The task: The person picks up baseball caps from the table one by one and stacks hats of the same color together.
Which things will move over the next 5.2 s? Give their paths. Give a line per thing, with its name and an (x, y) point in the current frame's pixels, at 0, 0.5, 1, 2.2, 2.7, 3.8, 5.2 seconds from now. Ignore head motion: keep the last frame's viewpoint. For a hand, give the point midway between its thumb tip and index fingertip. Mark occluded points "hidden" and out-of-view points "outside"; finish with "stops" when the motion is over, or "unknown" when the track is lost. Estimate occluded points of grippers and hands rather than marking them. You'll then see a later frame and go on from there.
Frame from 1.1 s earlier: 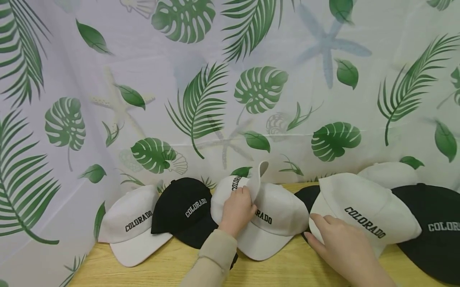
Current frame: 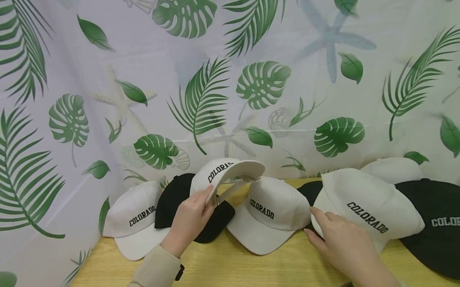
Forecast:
white Colorado cap: (219, 179) (215, 214) (214, 227) (218, 242) (218, 242) (218, 242) (218, 251)
left hand: (220, 189) (204, 230) (201, 241) (196, 242) (195, 202) (196, 208) (198, 211)
right hand: (309, 214) (306, 219) (304, 220) (301, 229) (297, 229) (293, 229) (300, 213)

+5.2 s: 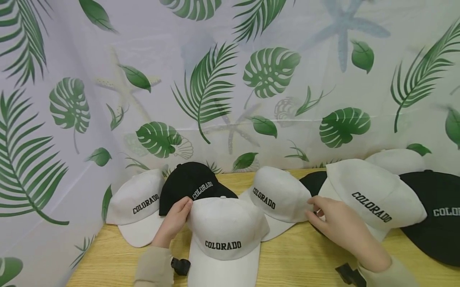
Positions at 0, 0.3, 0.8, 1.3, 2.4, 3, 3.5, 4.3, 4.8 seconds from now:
white Colorado cap: (276, 200) (276, 200) (276, 200) (277, 198) (292, 185) (267, 195) (234, 231) (232, 238) (233, 239)
right hand: (306, 203) (307, 198) (305, 182) (298, 181) (292, 149) (286, 151) (246, 184) (252, 192) (265, 200)

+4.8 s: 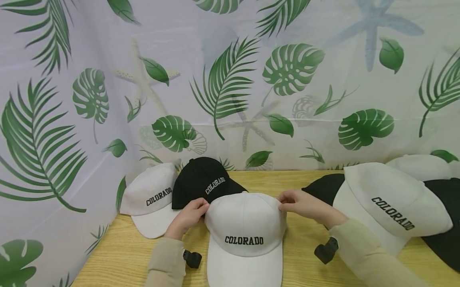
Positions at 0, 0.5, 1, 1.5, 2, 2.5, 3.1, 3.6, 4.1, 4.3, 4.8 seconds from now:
right hand: (280, 201) (279, 201) (279, 201) (279, 200) (276, 204) (274, 203) (266, 272) (260, 269) (260, 267) (261, 269) (285, 249)

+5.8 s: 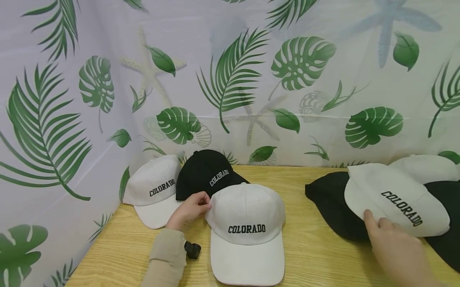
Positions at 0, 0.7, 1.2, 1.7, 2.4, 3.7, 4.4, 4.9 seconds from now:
white Colorado cap: (397, 201) (357, 193) (319, 186) (258, 209) (251, 226) (247, 231) stops

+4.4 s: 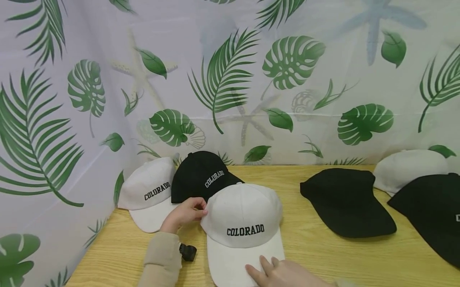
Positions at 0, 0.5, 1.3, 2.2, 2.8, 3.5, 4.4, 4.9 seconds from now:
plain black cap: (346, 202) (346, 202) (346, 202) (346, 202) (346, 202) (344, 201) (334, 215) (334, 228)
right hand: (255, 275) (247, 278) (257, 267) (321, 226) (358, 218) (365, 222) (345, 240) (346, 253)

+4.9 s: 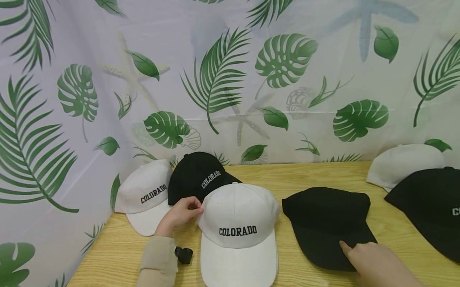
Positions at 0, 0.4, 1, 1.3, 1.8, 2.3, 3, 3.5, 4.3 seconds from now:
plain black cap: (330, 226) (330, 228) (330, 225) (330, 215) (330, 213) (327, 226) stops
left hand: (211, 205) (209, 203) (207, 201) (207, 202) (208, 201) (204, 199) (189, 191) (188, 167) (192, 148)
right hand: (343, 251) (342, 254) (335, 244) (341, 233) (344, 231) (336, 250) (334, 256) stops

